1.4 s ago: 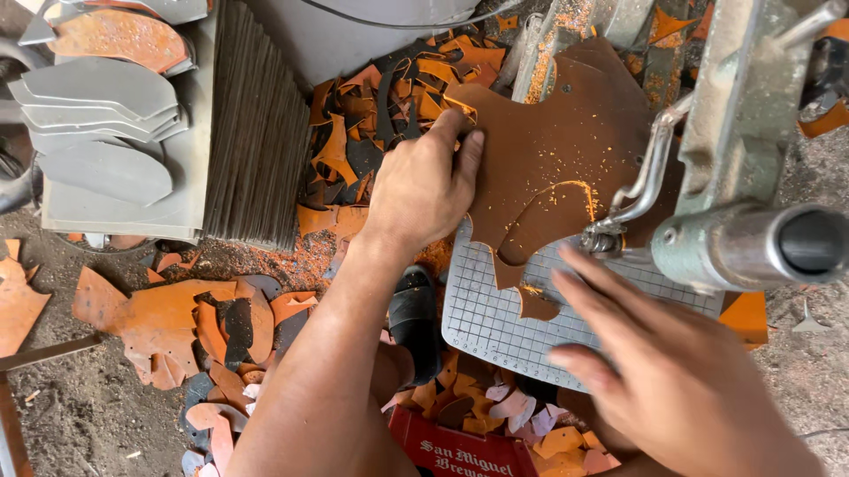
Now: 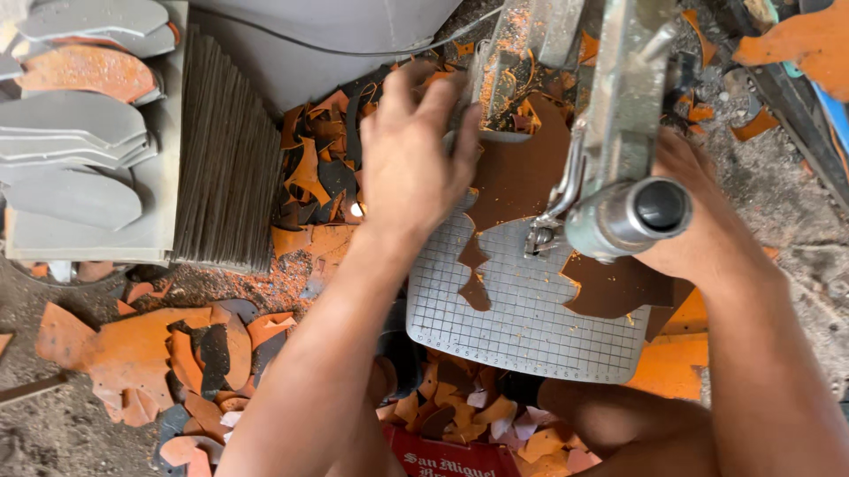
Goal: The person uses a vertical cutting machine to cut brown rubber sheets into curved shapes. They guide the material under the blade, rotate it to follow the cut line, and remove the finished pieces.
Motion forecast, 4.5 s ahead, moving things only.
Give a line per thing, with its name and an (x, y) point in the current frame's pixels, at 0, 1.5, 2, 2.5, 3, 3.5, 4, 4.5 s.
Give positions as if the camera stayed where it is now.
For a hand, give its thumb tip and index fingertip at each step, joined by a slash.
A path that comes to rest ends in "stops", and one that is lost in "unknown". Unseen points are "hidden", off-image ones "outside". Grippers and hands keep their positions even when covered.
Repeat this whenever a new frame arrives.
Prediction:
brown rubber sheet: (537, 179) (550, 299) (547, 292) (540, 281) (527, 264) (514, 256) (520, 251) (535, 254)
left hand: (482, 121)/(461, 95) (487, 355)/(491, 304) (476, 341)/(486, 297) (451, 303)/(459, 243) (439, 265)/(444, 190) (433, 243)/(441, 150) (439, 225)/(441, 141) (492, 297)/(479, 237)
right hand: (604, 217)/(605, 168) (612, 314)/(611, 270) (602, 310)/(617, 258) (574, 319)/(601, 255) (554, 313)/(593, 254) (539, 310)/(589, 260) (528, 308)/(586, 255) (564, 311)/(587, 261)

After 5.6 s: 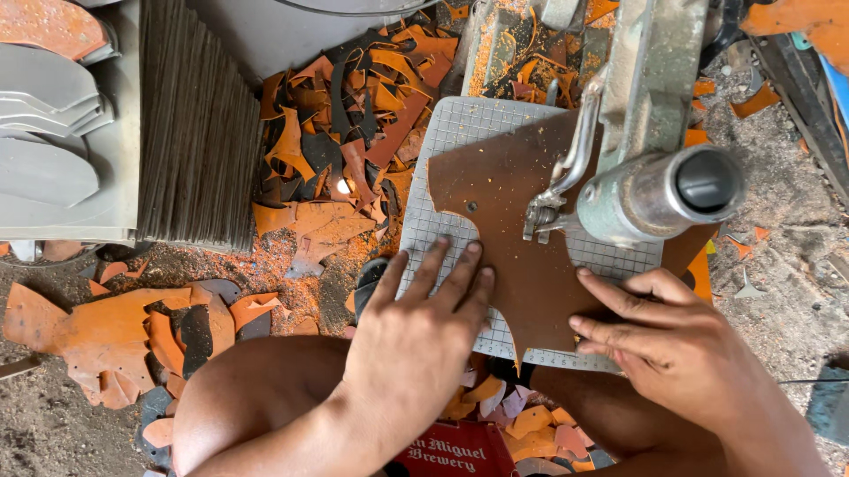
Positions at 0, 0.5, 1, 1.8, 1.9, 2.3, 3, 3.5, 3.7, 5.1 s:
brown rubber sheet: (533, 242) (533, 237) (536, 237) (538, 214) (539, 212) (542, 190) (551, 165) (554, 154) (557, 151) (567, 181)
left hand: (474, 317)/(478, 270) (467, 282)/(486, 250) (464, 271)/(491, 237) (473, 247)/(499, 213) (476, 242)/(500, 208) (478, 221)/(506, 195) (493, 208)/(511, 170) (499, 188)/(499, 146) (502, 180)/(495, 138) (480, 220)/(496, 211)
right hand: (608, 350)/(580, 326) (603, 334)/(583, 311) (601, 320)/(588, 302) (597, 299)/(586, 284) (595, 296)/(584, 279) (585, 291)/(579, 268) (573, 273)/(575, 256) (571, 261)/(570, 245) (565, 259)/(569, 244) (592, 250)/(600, 206)

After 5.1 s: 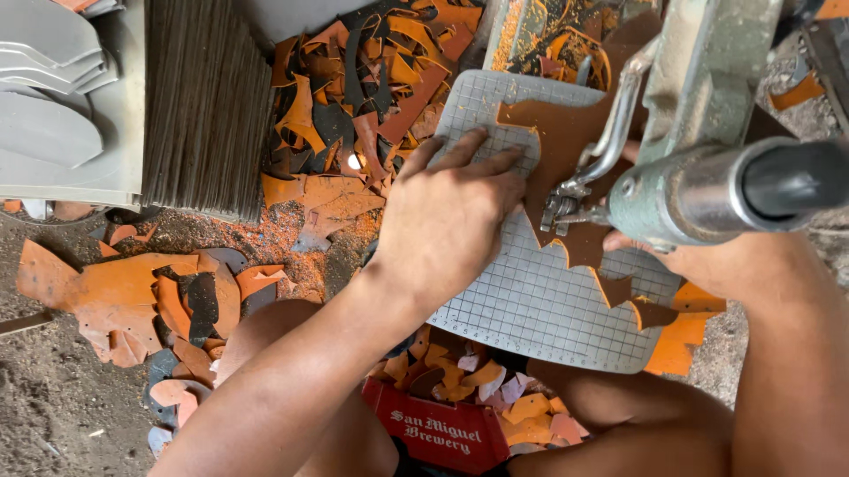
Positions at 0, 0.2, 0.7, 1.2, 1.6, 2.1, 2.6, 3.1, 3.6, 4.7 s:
brown rubber sheet: (590, 166) (585, 163) (593, 173) (593, 190) (610, 236) (630, 263) (624, 269) (633, 266) (642, 264) (686, 324)
left hand: (493, 205)/(510, 196) (499, 189)/(520, 179) (530, 171)/(523, 131) (545, 151)/(528, 108) (524, 220)/(495, 192) (520, 370)/(515, 279) (497, 341)/(500, 266) (497, 326)/(503, 258) (494, 303)/(504, 238) (444, 198)/(414, 169)
right hand: (612, 242)/(624, 194) (610, 233)/(631, 187) (602, 241)/(640, 206) (595, 255)/(626, 191) (586, 267)/(629, 215) (566, 266)/(615, 226) (572, 265)/(606, 217) (578, 258)/(617, 224) (578, 244)/(617, 220) (653, 234)/(669, 209)

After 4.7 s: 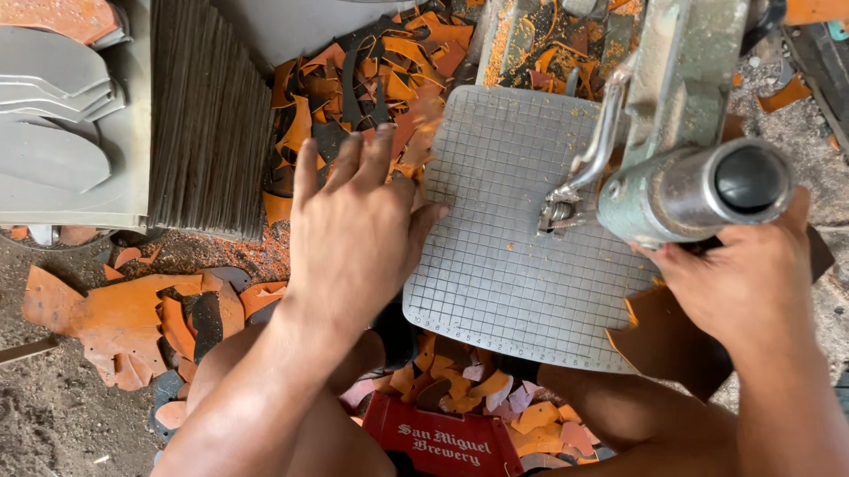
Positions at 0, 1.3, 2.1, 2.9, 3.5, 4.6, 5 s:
brown rubber sheet: (683, 331) (701, 345) (433, 246) (485, 184) (516, 148) (548, 131) (512, 140)
left hand: (446, 211)/(416, 184) (450, 280)/(419, 283) (492, 368)/(471, 277) (439, 232)/(499, 214) (494, 261)/(481, 188) (508, 205)/(512, 161) (496, 217)/(491, 180)
right hand: (647, 244)/(662, 220) (744, 350)/(761, 324) (563, 402)/(537, 330) (609, 273)/(589, 260) (568, 277)/(580, 260) (573, 274)/(581, 255) (597, 259)/(595, 246)

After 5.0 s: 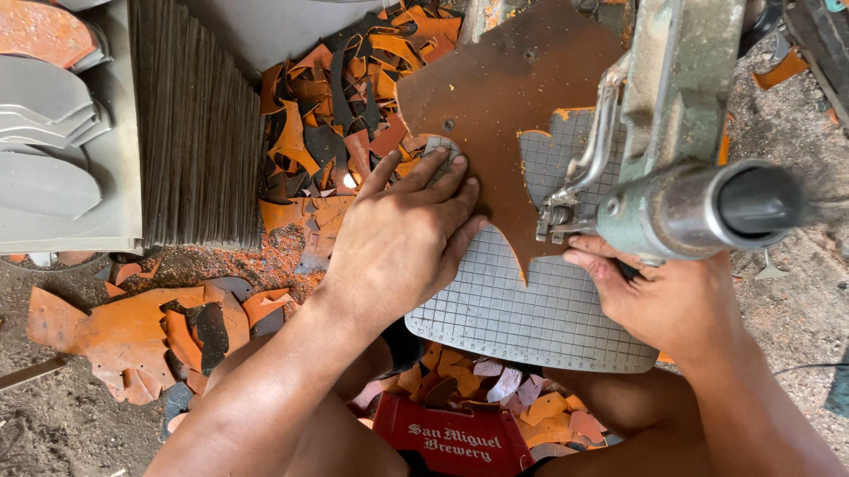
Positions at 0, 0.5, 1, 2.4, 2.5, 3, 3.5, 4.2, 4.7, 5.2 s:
brown rubber sheet: (491, 139) (476, 144) (468, 143) (408, 184) (394, 230) (431, 323) (428, 310) (425, 307) (429, 306) (442, 321)
left hand: (479, 221)/(472, 183) (425, 231)/(463, 189) (409, 228)/(452, 194) (437, 289)/(441, 270) (461, 321)/(457, 304) (469, 465)/(486, 348) (488, 462)/(485, 335) (489, 456)/(485, 327) (509, 440)/(492, 322) (531, 433)/(507, 319)
right hand: (587, 255)/(584, 242) (581, 243)/(596, 229) (599, 231)/(610, 210) (594, 201)/(607, 180) (588, 246)/(605, 221) (580, 264)/(567, 249) (584, 249)/(571, 235) (583, 248)/(577, 237) (572, 251)/(577, 227) (573, 341)/(572, 308)

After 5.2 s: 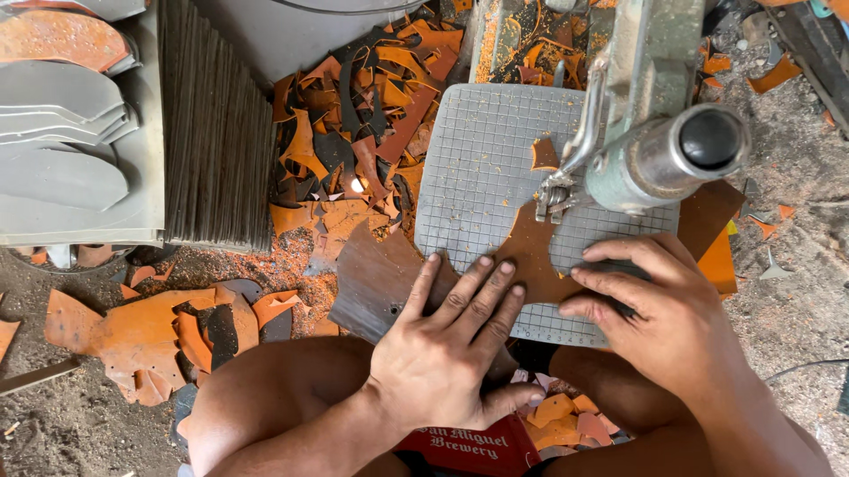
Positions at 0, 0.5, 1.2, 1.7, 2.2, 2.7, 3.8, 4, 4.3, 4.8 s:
brown rubber sheet: (451, 291) (454, 287) (457, 272) (458, 268) (461, 267) (468, 262) (503, 262) (508, 261) (512, 258) (524, 254)
left hand: (537, 396)/(514, 287) (549, 377)/(519, 275) (560, 360)/(522, 258) (564, 354)/(524, 251) (574, 345)/(527, 242) (578, 330)/(530, 233) (506, 349)/(495, 262) (513, 346)/(498, 259) (530, 345)/(508, 262) (558, 362)/(528, 261)
right hand: (577, 310)/(575, 277) (581, 293)/(579, 267) (586, 273)/(581, 247) (582, 267)/(585, 231) (585, 252)/(587, 220) (589, 241)/(587, 209) (589, 218)/(599, 199) (587, 212)/(607, 191) (597, 194)/(616, 170) (567, 331)/(563, 286)

